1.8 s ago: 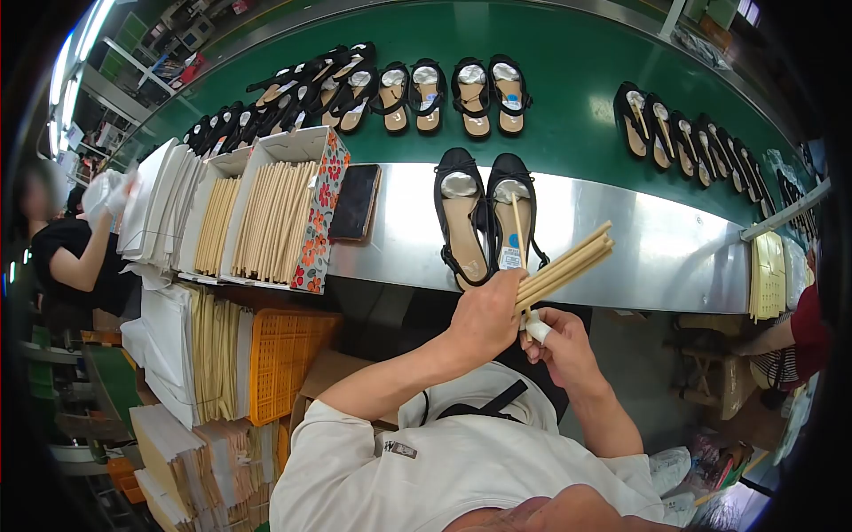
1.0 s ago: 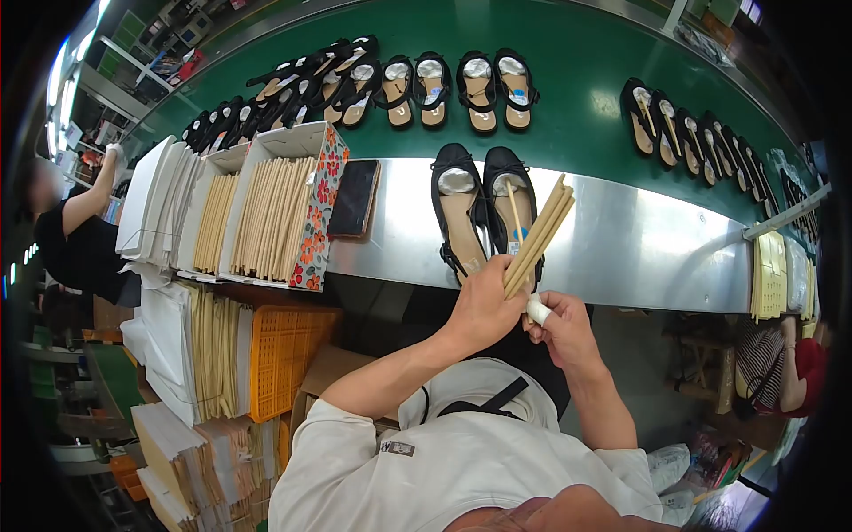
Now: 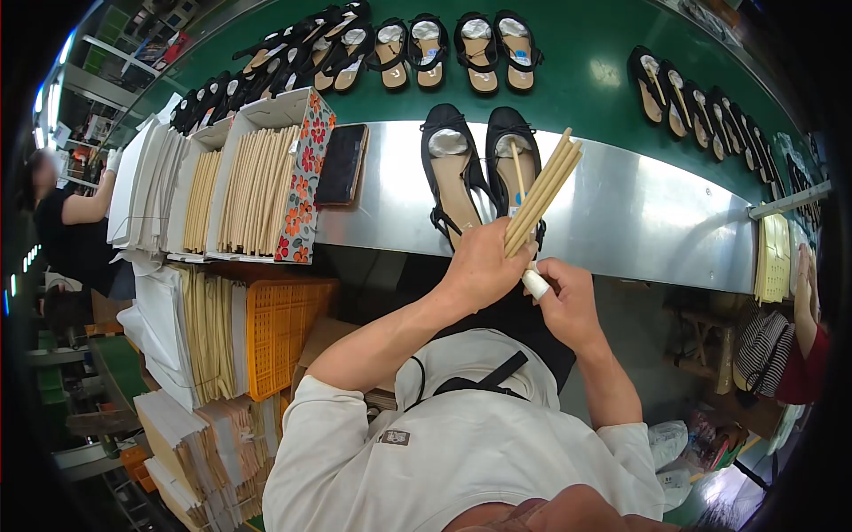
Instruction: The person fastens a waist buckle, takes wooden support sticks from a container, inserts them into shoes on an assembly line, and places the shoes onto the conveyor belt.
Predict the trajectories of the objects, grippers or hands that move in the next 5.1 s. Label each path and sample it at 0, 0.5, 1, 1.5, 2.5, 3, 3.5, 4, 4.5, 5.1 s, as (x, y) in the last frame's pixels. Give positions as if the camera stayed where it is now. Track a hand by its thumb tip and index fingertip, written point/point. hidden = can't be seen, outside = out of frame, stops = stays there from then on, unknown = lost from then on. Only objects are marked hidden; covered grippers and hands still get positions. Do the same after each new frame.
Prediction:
bundle of wooden sticks: (538, 199) (501, 235) (473, 241) (482, 230) (478, 240) (474, 244) (435, 240) (491, 216) (486, 216) (459, 201)
black slingback shoe: (453, 176) (453, 176) (453, 176) (453, 176) (453, 176) (453, 176) (453, 176) (453, 176) (398, 171) (399, 168)
wooden support stick: (520, 186) (524, 204) (524, 204) (521, 193) (512, 191) (509, 184) stops
wooden support stick: hidden hidden hidden hidden hidden hidden (479, 233) (472, 234) (455, 209) (459, 212)
left hand: (529, 246)/(520, 245) (512, 268)/(511, 255) (515, 253)/(510, 245) (522, 252)/(515, 246) (516, 249)/(519, 248) (509, 267)/(503, 255) (473, 253)/(476, 239) (462, 252)/(464, 237) (453, 252)/(457, 233) (459, 245)/(455, 233)
right hand: (532, 278)/(528, 277) (536, 276)/(531, 266) (534, 275)/(537, 250) (542, 255)/(542, 243) (533, 249)/(535, 222) (536, 283)/(529, 271) (506, 307)/(504, 304) (486, 299)/(478, 297) (478, 284)/(471, 293) (475, 271)/(470, 279)

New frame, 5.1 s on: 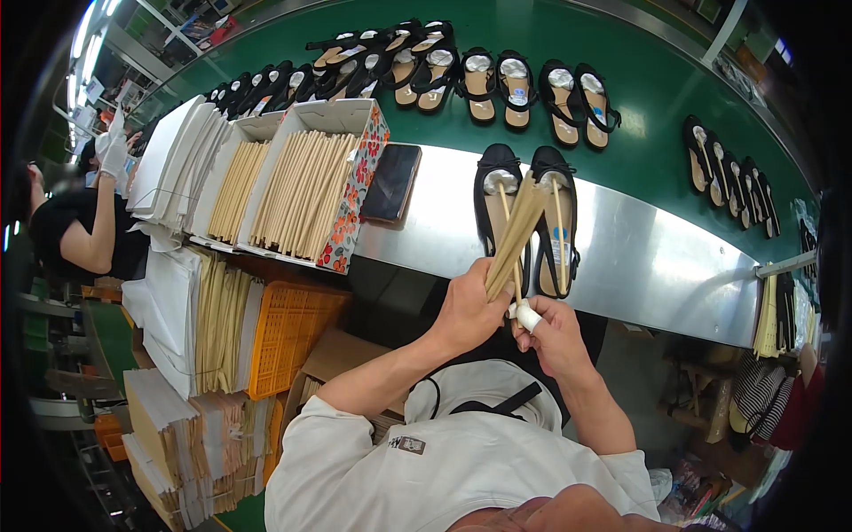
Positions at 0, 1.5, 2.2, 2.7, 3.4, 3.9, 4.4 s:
bundle of wooden sticks: (514, 242) (448, 269) (471, 269) (465, 271) (464, 280) stops
wooden support stick: (513, 253) (508, 239) (515, 231) (509, 231) (502, 230) stops
left hand: (509, 284)/(504, 272) (494, 291)/(495, 287) (512, 288)/(510, 283) (507, 288)/(506, 282) (497, 288)/(502, 281) stops
right hand: (520, 310)/(513, 317) (514, 309)/(514, 298) (529, 297)/(528, 283) (526, 294)/(521, 283) (525, 300)/(518, 277) (526, 295)/(521, 275) (516, 284)/(519, 263)

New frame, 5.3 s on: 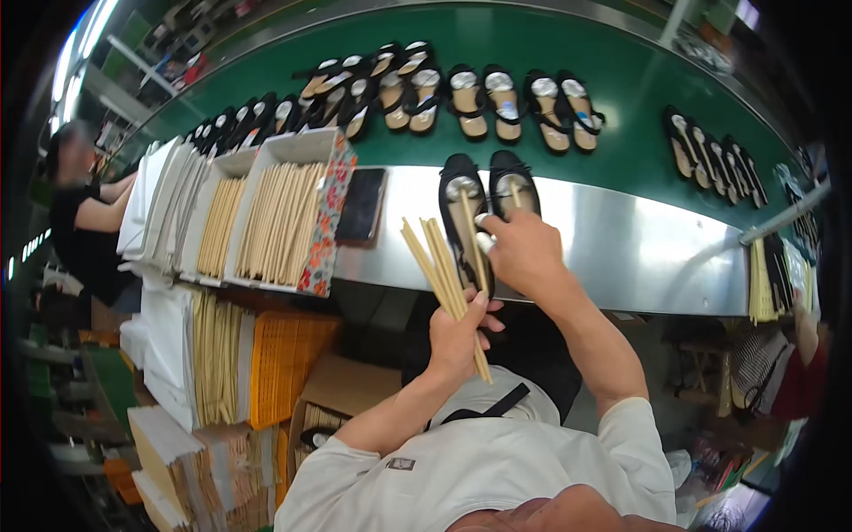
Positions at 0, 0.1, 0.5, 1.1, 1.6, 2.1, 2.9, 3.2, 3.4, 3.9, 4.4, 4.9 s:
bundle of wooden sticks: (446, 282) (453, 278) (452, 263) (469, 244) (463, 256) (405, 275) (464, 251) (545, 258) (546, 256) (541, 251) (516, 241) (523, 239)
black slingback shoe: (465, 221) (466, 217) (592, 182) (637, 125) stops
black slingback shoe with blue sticker: (515, 210) (517, 207) (627, 187) (659, 136) stops
black slingback shoe: (547, 110) (547, 110) (547, 110) (551, 108) (534, 185) (466, 222) stops
black slingback shoe with blue sticker: (578, 110) (578, 110) (578, 110) (580, 102) (578, 182) (513, 218) stops
wooden support stick: (518, 206) (520, 205) (635, 175) (665, 139) stops
wooden support stick: (473, 239) (480, 241) (611, 201) (646, 130) stops
wooden support stick: hidden hidden hidden hidden hidden hidden (519, 255) (523, 248) (523, 242) (520, 238) (516, 229) (522, 227)
left hand: (483, 296)/(480, 291) (490, 296)/(489, 293) (484, 275)/(489, 274) (499, 266)/(502, 267) (495, 276)/(498, 273) (434, 283)/(440, 271) (500, 280)/(507, 271) (513, 289)/(519, 271) (514, 292)/(520, 270) (515, 289)/(516, 265) (518, 276)/(514, 277) (524, 278)/(520, 282)
right hand: (502, 245)/(492, 228) (504, 241)/(499, 234) (631, 198)/(622, 185) (583, 119)/(574, 112) (555, 197)/(554, 198) (501, 280)/(494, 262) (528, 332)/(521, 333) (530, 318)/(521, 324) (528, 313)/(522, 320) (526, 308)/(520, 315) (522, 299)/(516, 304) (522, 308)/(515, 308)

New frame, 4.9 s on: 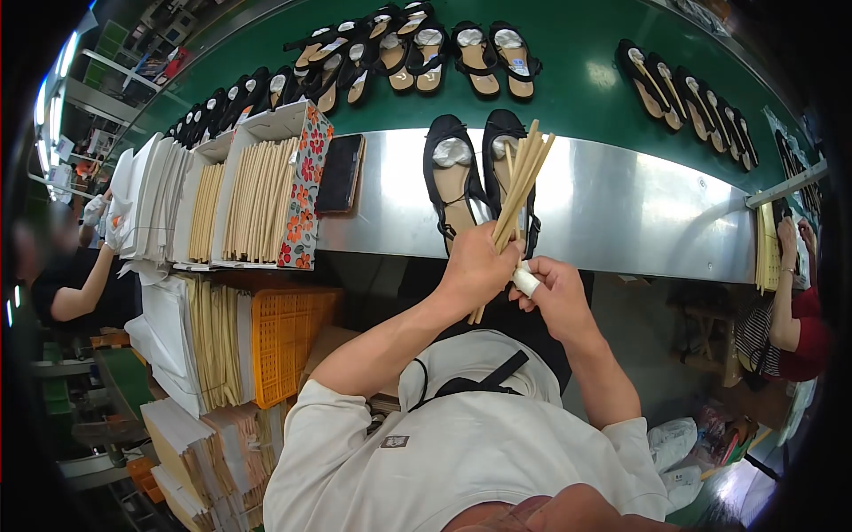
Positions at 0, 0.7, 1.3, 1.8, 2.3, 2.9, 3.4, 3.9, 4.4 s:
bundle of wooden sticks: (516, 199) (486, 233) (479, 234) (476, 228) (483, 236) (490, 244) (450, 248) (394, 224) (489, 227)
wooden support stick: (513, 186) (521, 202) (522, 196) (515, 195) (514, 197) (518, 200) (513, 194) stops
left hand: (519, 243)/(515, 248) (506, 258)/(508, 252) (518, 248)/(519, 239) (517, 252)/(514, 248) (521, 252)/(525, 255) (523, 254)/(532, 257) (480, 260)/(493, 245) (442, 243)/(447, 240) (462, 258)/(464, 239)
right hand: (518, 277)/(511, 277) (527, 271)/(528, 257) (535, 269)/(535, 247) (537, 254)/(534, 245) (542, 254)/(543, 229) (546, 258)/(548, 234) (509, 321)/(500, 315) (496, 305)/(486, 306) (486, 285)/(478, 292)

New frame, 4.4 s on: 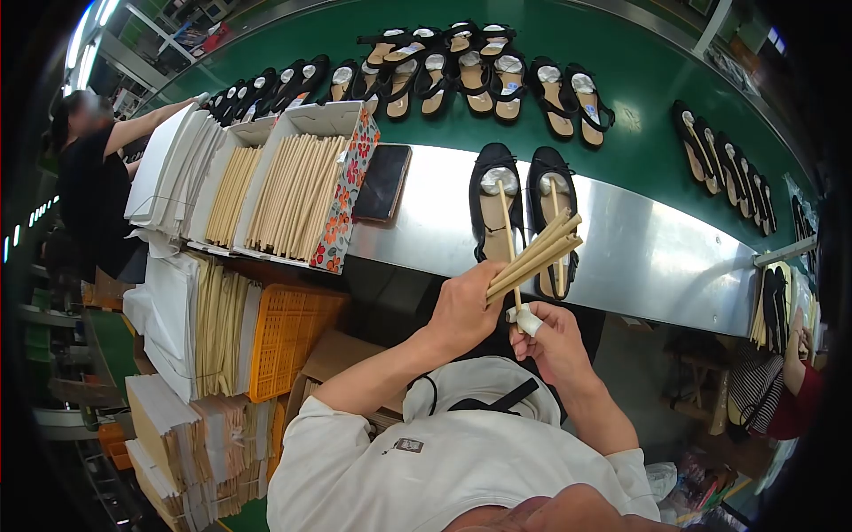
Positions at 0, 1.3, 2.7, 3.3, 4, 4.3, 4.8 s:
bundle of wooden sticks: (532, 261) (510, 232) (466, 262) (468, 269) (464, 275) (485, 267) (513, 288)
black slingback shoe: (497, 210) (498, 214) (499, 215) (500, 213) (500, 214) (502, 207) (662, 137)
black slingback shoe with blue sticker: (552, 217) (552, 217) (552, 217) (552, 217) (552, 217) (556, 204) (688, 152)
wooden support stick: (556, 219) (556, 219) (556, 219) (556, 219) (556, 219) (557, 201) (694, 140)
wooden support stick: (511, 246) (503, 223) (510, 229) (505, 226) (503, 228) (514, 228) (674, 152)
left hand: (502, 287)/(507, 269) (509, 276)/(506, 283) (508, 285)/(504, 279) (506, 284)/(504, 283) (498, 282)/(500, 284) (518, 289)/(519, 289) (534, 316)/(533, 326)
right hand: (521, 316)/(512, 321) (506, 306)/(499, 307) (525, 286)/(523, 274) (520, 296)/(518, 274) (541, 270)/(537, 252) (540, 244)/(536, 231) (688, 162)/(680, 147)

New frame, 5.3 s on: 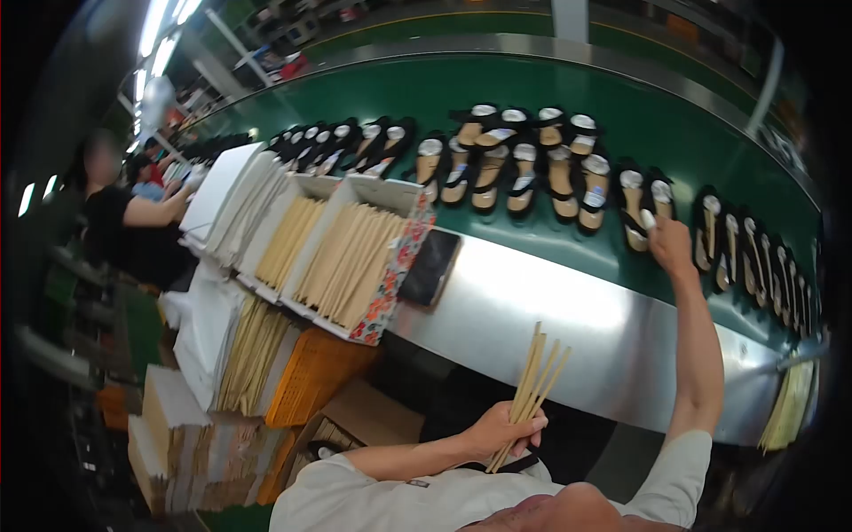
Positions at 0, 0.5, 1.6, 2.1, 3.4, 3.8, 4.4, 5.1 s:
bundle of wooden sticks: (530, 392) (498, 354) (507, 347) (576, 362) (562, 337) (565, 332) (523, 356) (511, 348)
black slingback shoe: (632, 206) (562, 302) (497, 304) stops
black slingback shoe with blue sticker: (662, 210) (601, 306) (542, 325) (540, 316) (542, 316) (544, 315) (550, 321) (550, 313)
wooden support stick: hidden hidden (554, 374) (542, 385) (546, 335) (547, 326) (552, 334) (554, 326)
left hand: (543, 418)/(541, 426) (520, 377)/(528, 377) (525, 375)/(541, 373) (542, 380)/(548, 363) (544, 375)/(538, 358) (547, 374)/(544, 360) (529, 381)/(533, 374) (544, 371)/(545, 365)
right hand: (653, 224)/(656, 228) (577, 319)/(588, 333) (547, 422)/(543, 421) (545, 414)/(536, 413) (547, 393)/(541, 402) (546, 393)/(540, 400) (549, 390)/(554, 379) (554, 382)/(558, 367)

